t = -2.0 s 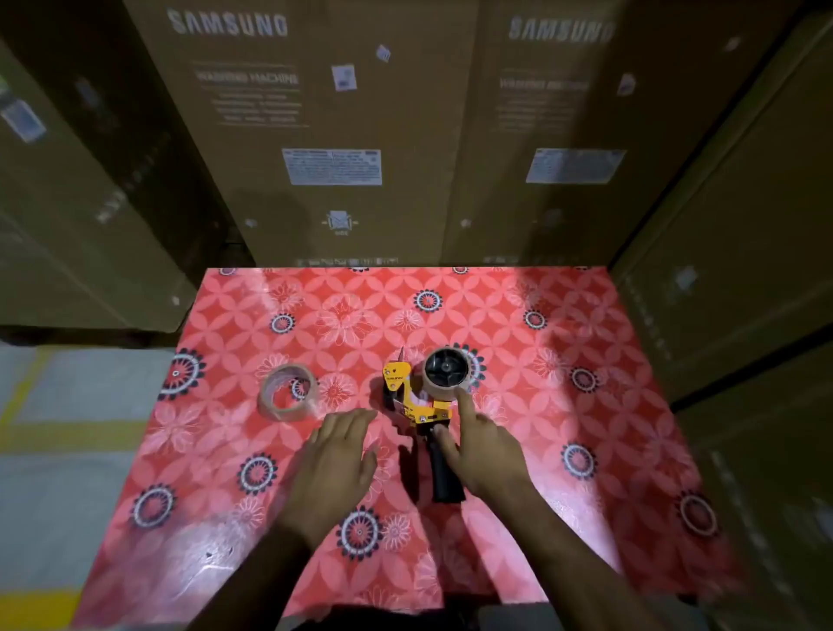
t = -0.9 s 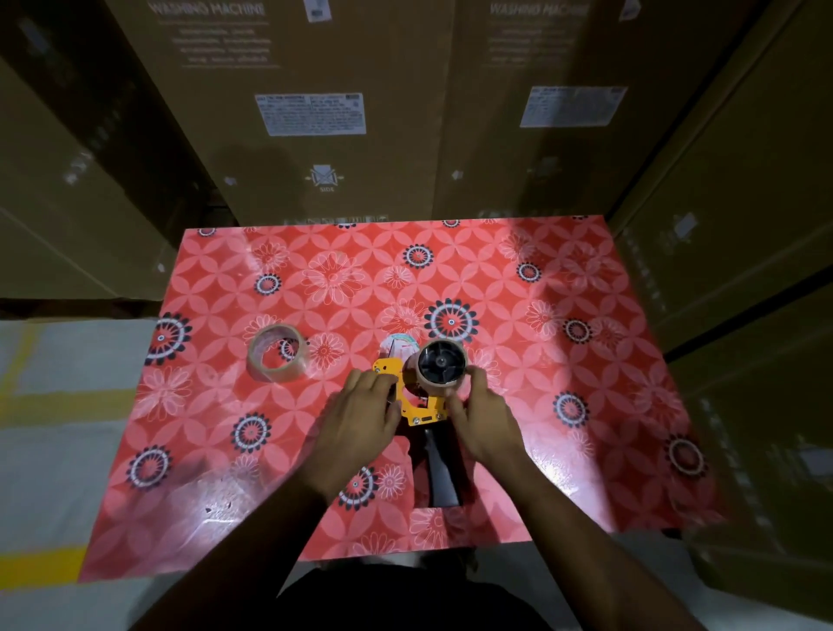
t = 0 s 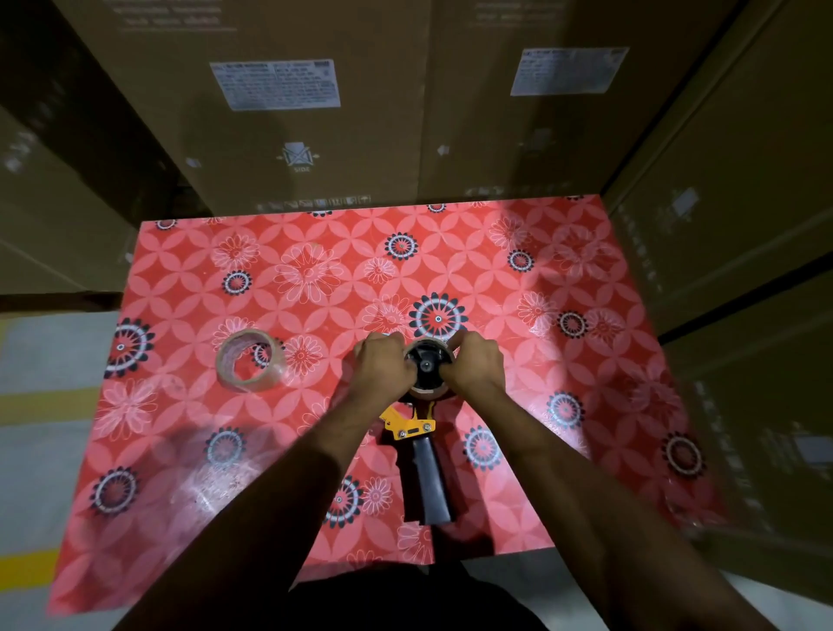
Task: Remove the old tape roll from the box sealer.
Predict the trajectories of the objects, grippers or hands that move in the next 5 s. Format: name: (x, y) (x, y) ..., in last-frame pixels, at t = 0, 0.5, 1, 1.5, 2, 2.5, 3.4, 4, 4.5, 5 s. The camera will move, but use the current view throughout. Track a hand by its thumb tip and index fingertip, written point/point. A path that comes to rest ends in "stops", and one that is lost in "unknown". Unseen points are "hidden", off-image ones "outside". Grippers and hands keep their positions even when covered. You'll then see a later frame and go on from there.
left hand: (405, 358)/(396, 355) (406, 359)/(399, 361) (416, 347)/(400, 370) (422, 302)/(401, 339) (415, 297)/(422, 353) (393, 303)/(405, 338) (392, 307)/(402, 345) (396, 312)/(402, 347) (394, 307)/(407, 356) (387, 310)/(399, 344)
right hand: (449, 370)/(450, 356) (451, 363)/(449, 356) (440, 371)/(446, 361) (412, 391)/(436, 336) (406, 391)/(439, 332) (409, 388)/(442, 331) (406, 386)/(441, 329) (415, 385)/(435, 330) (411, 390)/(440, 327) (400, 386)/(437, 329)

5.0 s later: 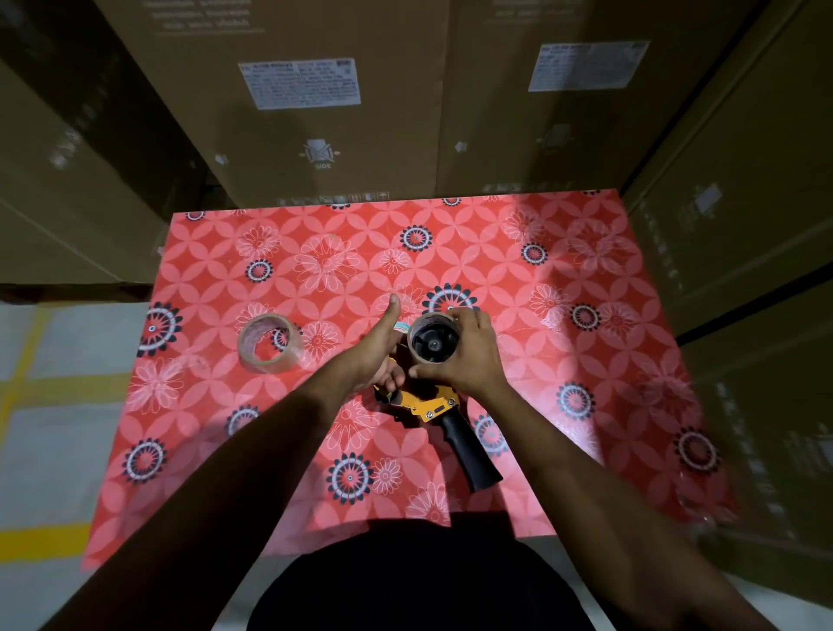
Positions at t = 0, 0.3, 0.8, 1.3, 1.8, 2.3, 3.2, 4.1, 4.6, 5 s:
yellow and black tape dispenser: (431, 406) (417, 407) (417, 413) (416, 418) (417, 417) (420, 409) (417, 416) stops
thin brownish tape roll: (433, 341) (417, 345) (420, 349) (419, 352) (426, 354) (419, 345) (423, 352) stops
left hand: (399, 294)/(411, 332) (375, 303)/(398, 345) (382, 301)/(404, 354) (388, 303)/(400, 351) (391, 306)/(398, 359) (384, 308)/(402, 347) (393, 306)/(397, 340) (397, 311)/(395, 337) (401, 309)/(407, 346) (395, 315)/(391, 333)
right hand: (410, 370)/(448, 317) (403, 369)/(426, 319) (400, 375)/(436, 322) (401, 378)/(432, 325) (409, 381)/(428, 325) (416, 376)/(436, 317) (407, 384)/(431, 318) (401, 389)/(442, 325) (408, 384)/(440, 324) (426, 383)/(427, 323)

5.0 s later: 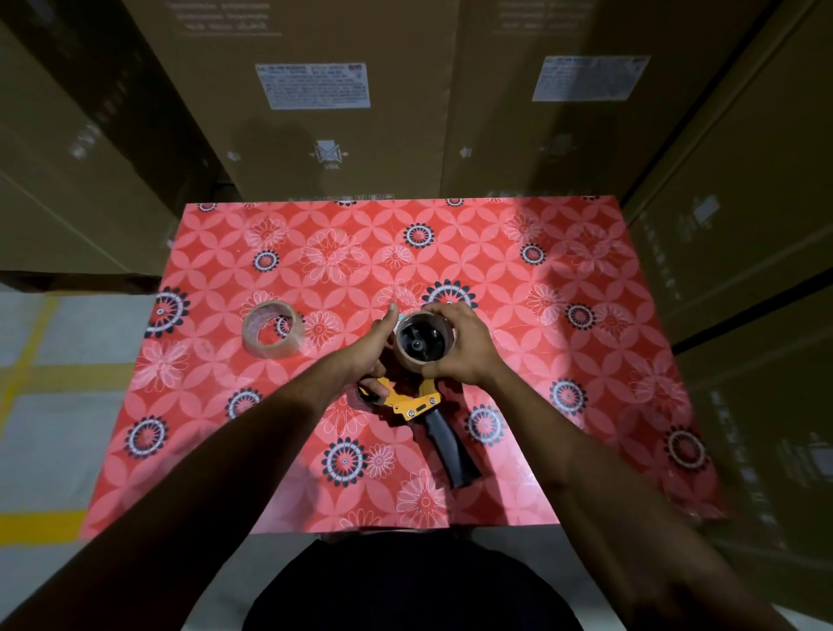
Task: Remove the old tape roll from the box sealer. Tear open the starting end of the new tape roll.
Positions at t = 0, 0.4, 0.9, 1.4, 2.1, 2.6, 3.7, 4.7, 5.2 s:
yellow and black tape dispenser: (415, 405) (419, 398) (423, 396) (409, 391) (401, 359) (410, 362) stops
thin brownish tape roll: (423, 340) (474, 312) (498, 305) stops
clear tape roll: (272, 329) (272, 329) (272, 329) (272, 329) (272, 329) (270, 324) (339, 362) (340, 382) (344, 382)
left hand: (394, 303)/(390, 324) (396, 296)/(402, 327) (408, 378)/(405, 365) (389, 388)/(377, 368) (339, 383)/(333, 339) (267, 348)/(275, 342) (328, 366)/(331, 341) (320, 366)/(324, 353) (335, 393)/(327, 349)
right hand: (421, 369)/(424, 314) (459, 336)/(481, 286) (502, 337)/(538, 296) (405, 405)/(414, 366) (397, 385)/(404, 339) (326, 391)/(321, 357) (344, 345)/(335, 331) (342, 366)/(333, 348) (342, 370)/(338, 351)

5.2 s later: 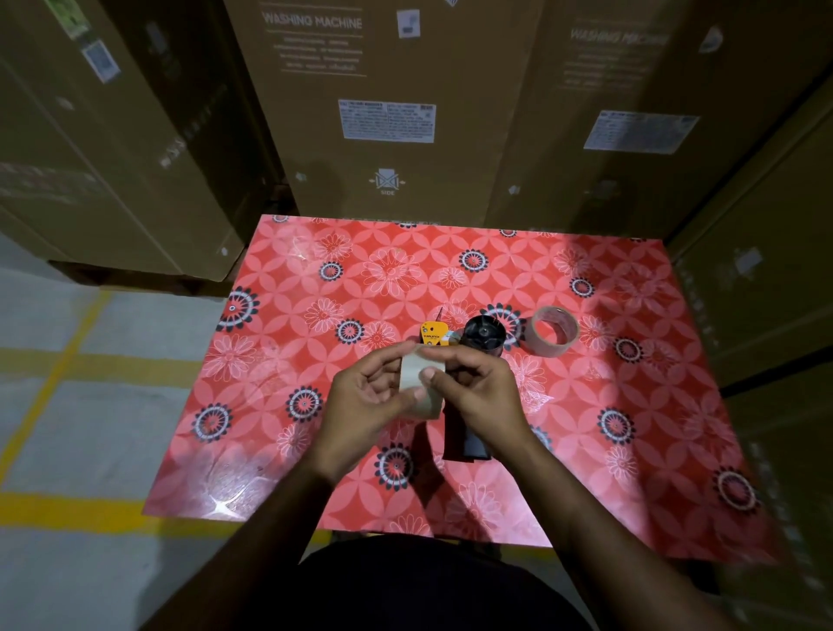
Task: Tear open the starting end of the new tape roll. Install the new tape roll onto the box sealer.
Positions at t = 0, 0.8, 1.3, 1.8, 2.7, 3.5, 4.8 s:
clear tape roll: (422, 383) (424, 387) (425, 384) (424, 382) (428, 391) (448, 373) (479, 325)
left hand: (418, 390)/(413, 349) (417, 379)/(415, 364) (422, 402)/(413, 352) (421, 397)/(410, 359) (391, 351)/(389, 361) (378, 326)/(382, 335) (474, 353)/(466, 301)
right hand: (427, 369)/(423, 351) (431, 377)/(422, 357) (429, 376)/(427, 367) (423, 385)/(418, 365) (422, 400)/(428, 396) (428, 405)/(458, 366) (475, 352)/(484, 296)

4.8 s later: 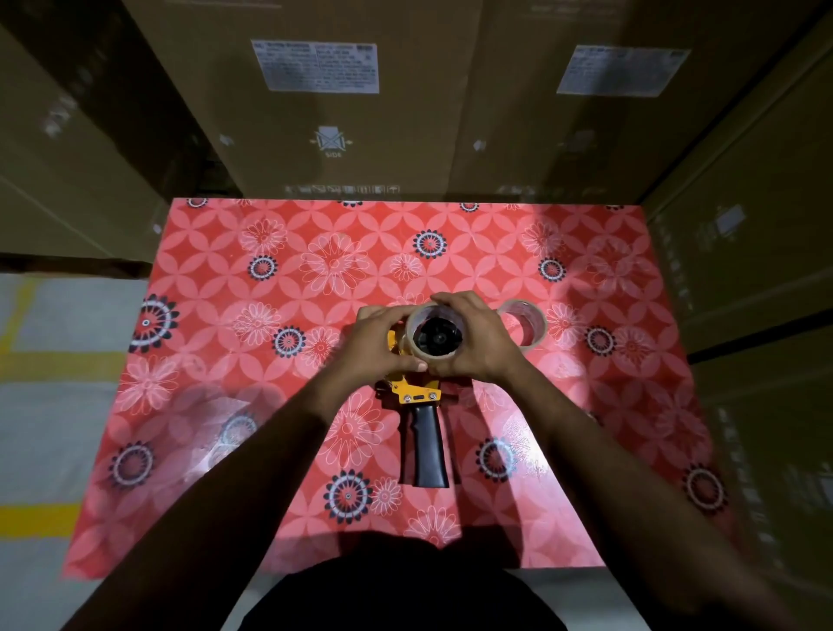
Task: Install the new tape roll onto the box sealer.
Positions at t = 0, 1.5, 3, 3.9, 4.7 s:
left hand: (427, 370)/(417, 305) (433, 361)/(418, 308) (443, 354)/(425, 304) (391, 396)/(380, 387) (414, 367)/(412, 350)
right hand: (429, 368)/(437, 298) (442, 369)/(441, 304) (437, 374)/(455, 305) (414, 415)/(441, 382) (416, 418)/(448, 380)

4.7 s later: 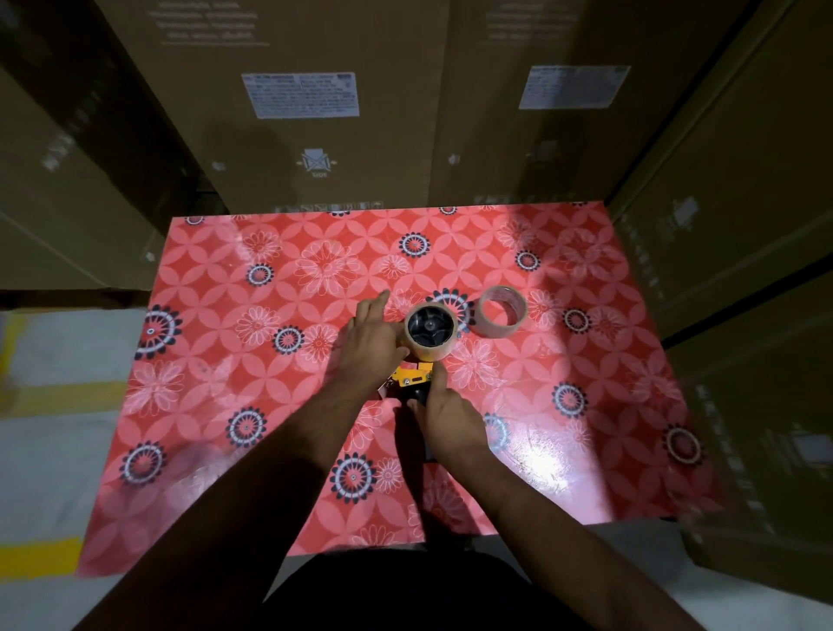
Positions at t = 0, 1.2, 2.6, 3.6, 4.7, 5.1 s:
left hand: (408, 352)/(405, 338) (418, 370)/(400, 364) (417, 369)/(394, 373) (393, 381)/(383, 391) (367, 409)/(356, 413) (363, 411)/(350, 418)
right hand: (412, 397)/(439, 360) (413, 400)/(440, 380) (430, 394)/(455, 372) (435, 381)/(452, 377) (452, 389)/(458, 360) (417, 408)/(420, 373)

